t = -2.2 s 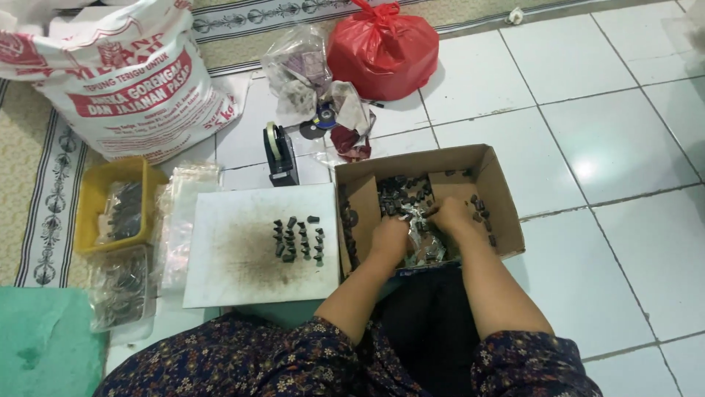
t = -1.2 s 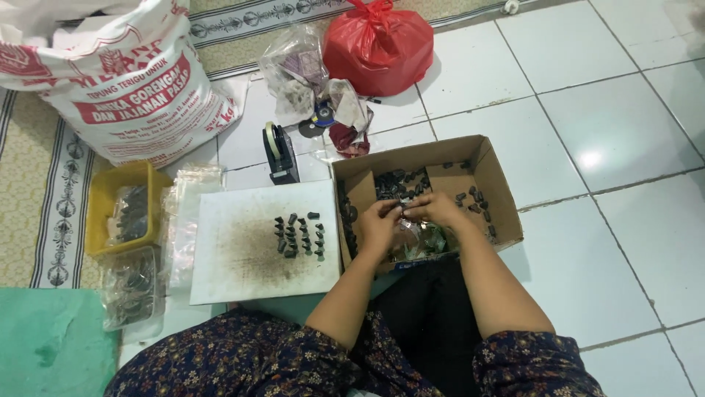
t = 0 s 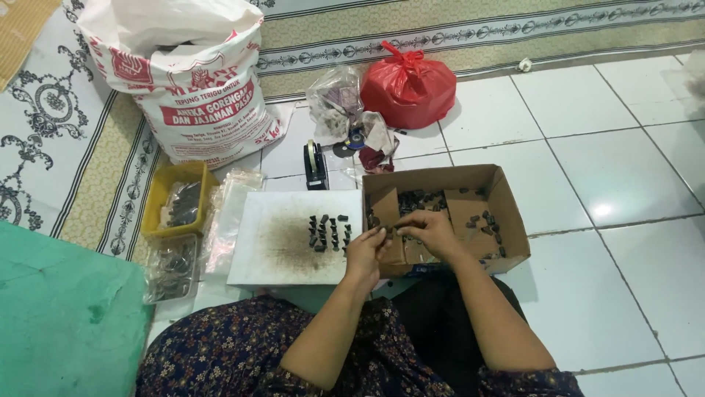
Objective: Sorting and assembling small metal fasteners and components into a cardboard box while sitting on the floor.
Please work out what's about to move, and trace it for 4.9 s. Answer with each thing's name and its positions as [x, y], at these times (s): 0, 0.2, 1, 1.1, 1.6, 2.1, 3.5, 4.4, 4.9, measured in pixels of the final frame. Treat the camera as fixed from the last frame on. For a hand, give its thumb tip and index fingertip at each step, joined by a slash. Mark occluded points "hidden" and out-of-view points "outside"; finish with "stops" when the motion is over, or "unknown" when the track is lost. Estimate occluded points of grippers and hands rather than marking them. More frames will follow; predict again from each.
small black metal fastener: [390, 230] [390, 231] [403, 229] [405, 227] [385, 222] [381, 223] [292, 225] [298, 232] [304, 236]
left hand: [383, 231]/[379, 229] [385, 231]/[381, 230] [402, 230]/[398, 228] [403, 230]/[399, 228] [390, 224]/[383, 221] [378, 228]/[375, 223] [293, 230]/[291, 224] [286, 227]/[285, 220] [289, 228]/[286, 220]
right hand: [400, 234]/[397, 223] [396, 239]/[394, 223] [409, 225]/[406, 225] [410, 224]/[407, 223] [428, 203]/[422, 202] [392, 212]/[389, 211] [296, 230]/[297, 222] [306, 231]/[305, 228] [313, 235]/[310, 231]

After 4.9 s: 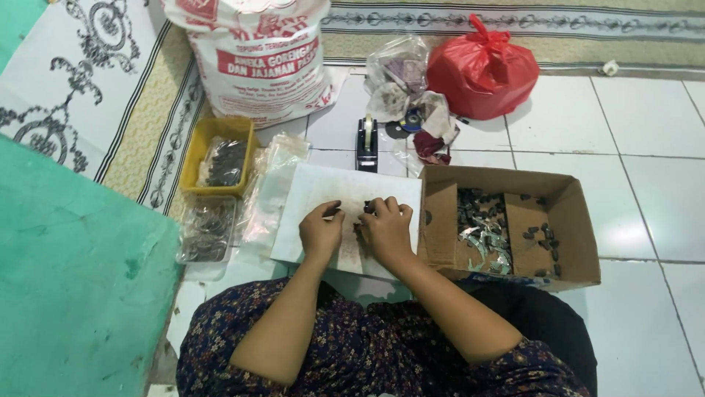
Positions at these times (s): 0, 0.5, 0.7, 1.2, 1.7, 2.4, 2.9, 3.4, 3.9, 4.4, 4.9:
left hand: [341, 215]/[337, 205] [428, 226]/[435, 213] [467, 237]/[472, 231] [467, 232]/[468, 230] [460, 231]/[460, 229] [471, 231]/[471, 222] [473, 223]/[464, 214] [468, 229]/[458, 223] stops
right hand: [366, 226]/[364, 221] [492, 218]/[493, 209] [490, 237]/[490, 231] [478, 240]/[472, 230] [490, 229]/[493, 219] [497, 226]/[500, 219] [469, 242]/[466, 237] [456, 242]/[453, 238] [465, 225]/[463, 223] [470, 230]/[470, 229] [475, 222]/[469, 227]

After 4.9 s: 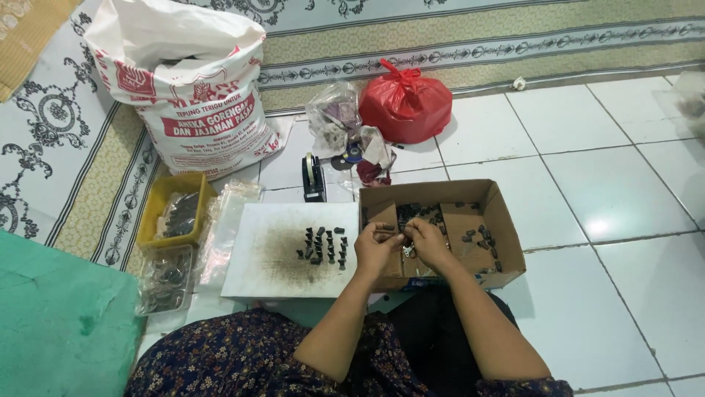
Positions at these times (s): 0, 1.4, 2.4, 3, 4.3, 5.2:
small black metal fastener: [401, 233] [385, 238] [389, 254] [351, 233] hidden [302, 243]
left hand: [400, 236]/[390, 228] [380, 241]/[379, 237] [386, 252]/[381, 248] [346, 234]/[343, 228] [301, 226]/[300, 215] [412, 251]/[418, 247]
right hand: [408, 230]/[404, 235] [397, 238]/[391, 230] [398, 257]/[393, 249] [358, 235]/[358, 226] [401, 203]/[401, 196] [435, 245]/[440, 245]

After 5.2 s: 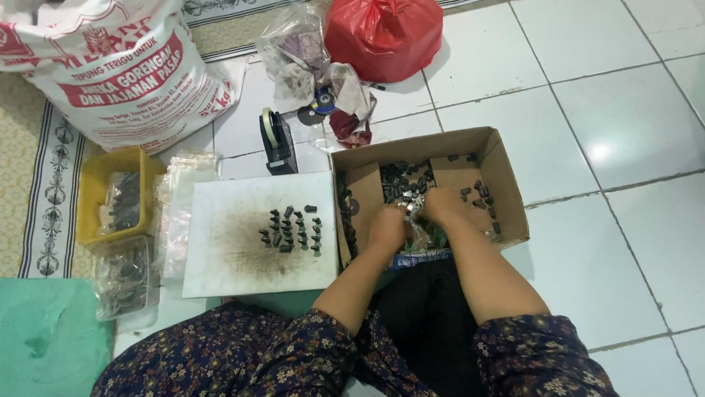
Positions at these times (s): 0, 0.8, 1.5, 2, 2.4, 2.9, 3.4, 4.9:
small black metal fastener: hidden [390, 199] [362, 208] [342, 225] [354, 234] [344, 222] [356, 230] [368, 234]
left hand: [398, 222]/[404, 216] [394, 199]/[389, 195] [373, 209]/[366, 206] [355, 224]/[349, 219] [362, 235]/[360, 225] [351, 228]/[353, 215] [355, 221]/[356, 220] [370, 228]/[371, 226]
right hand: [424, 210]/[430, 209] [410, 222]/[408, 212] [397, 231]/[401, 224] [409, 202]/[413, 194] [377, 225]/[378, 216] [374, 224]/[377, 218] [370, 227]/[372, 219] [378, 234]/[376, 224]

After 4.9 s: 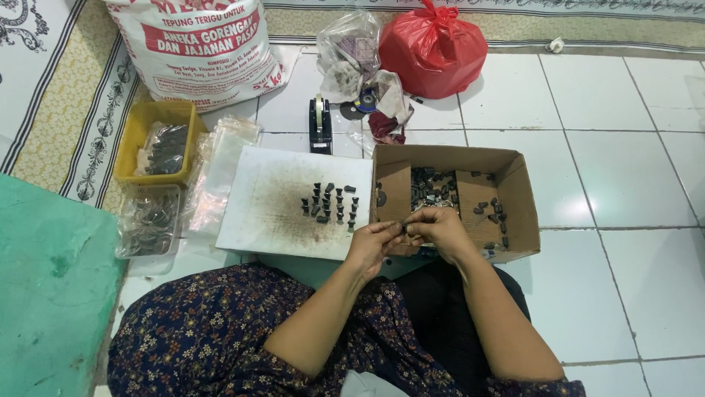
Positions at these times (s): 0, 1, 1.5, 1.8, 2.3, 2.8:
small black metal fastener: [403, 228] [305, 185] [304, 187] [308, 200] stops
left hand: [400, 225]/[398, 225] [291, 188]/[291, 178] [298, 180]/[300, 172] [295, 185]/[298, 174] [380, 194]/[387, 180] [427, 215]/[430, 211]
right hand: [407, 231]/[407, 222] [314, 182]/[316, 182] [316, 189]/[317, 189] [342, 178]/[339, 175] [477, 200]/[481, 194] [462, 210]/[463, 212]

